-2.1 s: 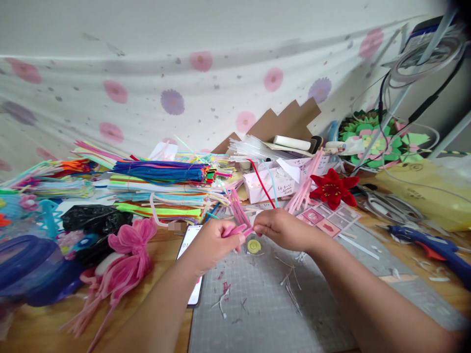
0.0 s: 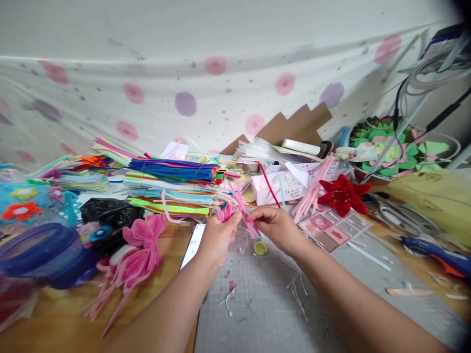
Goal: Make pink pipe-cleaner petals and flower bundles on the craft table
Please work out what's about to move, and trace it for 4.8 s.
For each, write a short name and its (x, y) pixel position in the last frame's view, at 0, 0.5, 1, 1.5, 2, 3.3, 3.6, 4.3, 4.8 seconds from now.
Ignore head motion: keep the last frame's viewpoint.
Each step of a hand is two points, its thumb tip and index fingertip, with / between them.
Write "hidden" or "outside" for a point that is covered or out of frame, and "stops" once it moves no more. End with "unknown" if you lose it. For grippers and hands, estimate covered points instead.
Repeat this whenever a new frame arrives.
bunch of short folded bright pink pipe cleaners: (224, 213) (223, 212) (240, 222) (226, 213) (218, 211) (202, 206) (209, 208) (222, 210) (213, 208)
short bright pink pipe cleaner: (249, 224) (250, 235) (254, 214) (252, 220) (242, 223) (234, 216) (238, 219) (242, 225) hidden
left hand: (245, 212)/(241, 218) (242, 209)/(239, 213) (258, 226)/(254, 234) (248, 217)/(246, 217) (240, 212)/(235, 218) (228, 205)/(219, 211) (231, 206)/(222, 213) (238, 211)/(228, 219) (227, 202)/(226, 213)
right hand: (256, 223)/(246, 223) (250, 233)/(246, 235) (256, 214)/(256, 219) (249, 222)/(253, 228) (245, 227)/(242, 235) (246, 224)/(253, 227) (244, 229)/(247, 225) (250, 232)/(259, 241) (267, 233)/(262, 232)

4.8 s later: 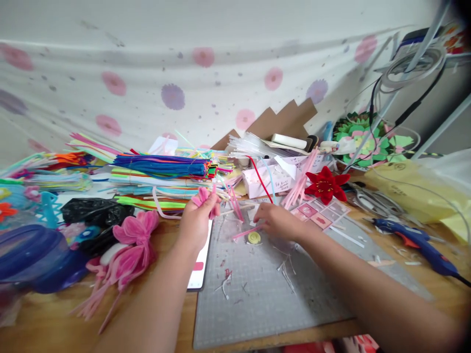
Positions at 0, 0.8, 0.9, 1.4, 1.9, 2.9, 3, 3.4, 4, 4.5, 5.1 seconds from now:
bunch of short folded bright pink pipe cleaners: (205, 200) (215, 203) (216, 203) (220, 204) (223, 206) (248, 229) (251, 235) (251, 247) stops
long pale pink pipe cleaners: hidden hidden hidden (294, 186) (295, 183) (412, 188) (418, 186) (381, 202) (272, 260) (248, 217) (243, 227)
left hand: (219, 194)/(217, 205) (229, 198)/(227, 206) (233, 200)/(230, 212) (235, 203)/(231, 215) (236, 205)/(232, 219) (258, 238)/(255, 229) (258, 242)/(258, 227) (271, 232)/(276, 230) (269, 234)/(262, 253) (259, 223)/(253, 241) (234, 206)/(235, 206)
right hand: (258, 222)/(253, 222) (287, 195)/(284, 199) (309, 188)/(306, 192) (291, 192)/(290, 188) (295, 193)/(294, 188) (398, 189)/(394, 184) (406, 190)/(405, 186) (377, 206)/(380, 202) (273, 219)/(271, 228) (248, 210)/(248, 222) (240, 218)/(238, 228)

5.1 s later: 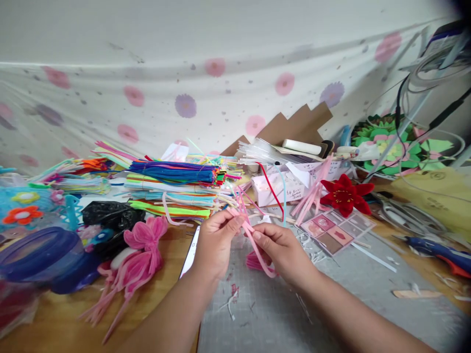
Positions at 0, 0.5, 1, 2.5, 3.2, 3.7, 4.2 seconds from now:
long pale pink pipe cleaners: (253, 241) (248, 234) (253, 238) (236, 223) (258, 226) (288, 267) (289, 266)
left hand: (243, 217)/(244, 217) (246, 220)/(248, 226) (242, 214)/(242, 222) (229, 208)/(227, 213) (240, 214)/(238, 209) (287, 267)/(283, 285) (284, 265)/(280, 275)
right hand: (250, 231)/(247, 241) (252, 235)/(249, 245) (247, 235)/(239, 252) (248, 233)/(246, 247) (281, 243)/(289, 259) (295, 274)/(292, 286) (295, 262)/(303, 277)

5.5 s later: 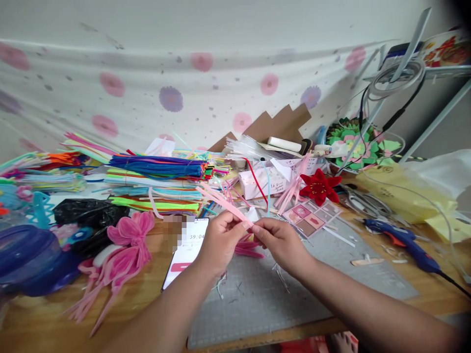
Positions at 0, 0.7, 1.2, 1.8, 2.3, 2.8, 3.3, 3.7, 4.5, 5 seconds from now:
long pale pink pipe cleaners: (231, 208) (218, 199) (217, 198) (223, 200) (219, 203) (219, 200) (214, 217) (219, 225) (206, 213) (203, 213)
short bright pink pipe cleaner: hidden hidden (249, 224) (244, 224) (243, 225) (246, 224) (251, 219) (248, 213) stops
left hand: (249, 222)/(249, 225) (233, 210)/(234, 207) (235, 210)/(233, 207) (238, 214)/(236, 208) (237, 218)/(231, 210) (238, 217)/(234, 212) (242, 219)/(240, 218) (246, 220)/(249, 222) (234, 209)/(233, 211) (231, 208)/(230, 212)
right hand: (252, 226)/(254, 241) (243, 236)/(244, 240) (249, 225)/(252, 226) (246, 226)/(250, 227) (248, 221)/(253, 223) (254, 216)/(251, 212) (261, 212)/(258, 211) (250, 214)/(245, 218) (258, 206)/(263, 216) (258, 212)/(265, 219)

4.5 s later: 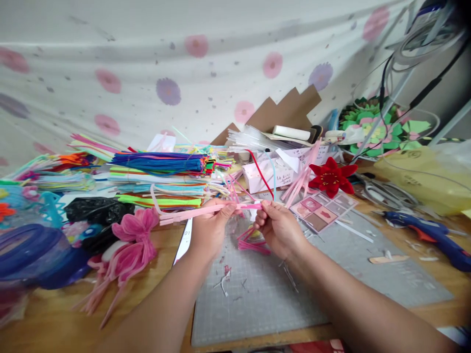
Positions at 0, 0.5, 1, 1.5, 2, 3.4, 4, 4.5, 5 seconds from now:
long pale pink pipe cleaners: (205, 210) (202, 210) (203, 205) (203, 203) (202, 205) (212, 183) (220, 189) (217, 188) (227, 187)
short bright pink pipe cleaner: (249, 207) (250, 209) (247, 210) (239, 211) (236, 212) (230, 224) hidden hidden (238, 240)
short bright pink pipe cleaner: hidden hidden hidden hidden hidden (253, 201) (246, 210) (244, 209) (249, 218)
left hand: (234, 204)/(234, 207) (231, 203)/(231, 207) (236, 203)/(237, 211) (233, 201)/(232, 206) (236, 203)/(233, 207) (240, 207)/(238, 210) (245, 213)/(242, 221) (242, 212)/(240, 219) (250, 216)/(248, 220)
right hand: (260, 201)/(266, 211) (261, 207)/(269, 214) (257, 205)/(256, 187) (244, 218)/(238, 221) (242, 219)/(239, 217) (257, 209)/(258, 211) (253, 215)/(250, 221) (256, 217)/(255, 224) (246, 224)/(242, 201)

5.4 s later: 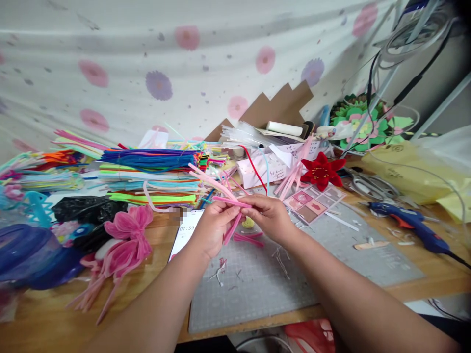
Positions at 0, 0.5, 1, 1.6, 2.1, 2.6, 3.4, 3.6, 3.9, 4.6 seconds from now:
long pale pink pipe cleaners: (218, 185) (219, 186) (220, 184) (215, 180) (220, 186) (213, 180) (253, 193) (246, 185) (249, 197) (218, 183)
short bright pink pipe cleaner: (232, 229) (230, 229) (228, 227) (219, 222) (230, 221) (222, 217) hidden hidden hidden (226, 225)
short bright pink pipe cleaner: (242, 205) (240, 205) (240, 206) (231, 209) (236, 217) (229, 215) hidden hidden hidden (235, 221)
left hand: (244, 208)/(243, 205) (242, 207)/(240, 206) (237, 204)/(235, 204) (222, 195)/(218, 199) (230, 197)/(223, 196) (227, 196)/(223, 194) (242, 213)/(245, 213) (240, 212)/(244, 212) (239, 211)/(243, 214) (230, 198)/(225, 202)
right hand: (243, 209)/(235, 205) (241, 210)/(234, 204) (243, 211)/(245, 219) (239, 220)/(245, 229) (237, 223)/(239, 228) (242, 236)/(245, 238) (253, 208)/(251, 202) (251, 208)/(245, 209) (248, 209)/(240, 199) (242, 215)/(246, 226)

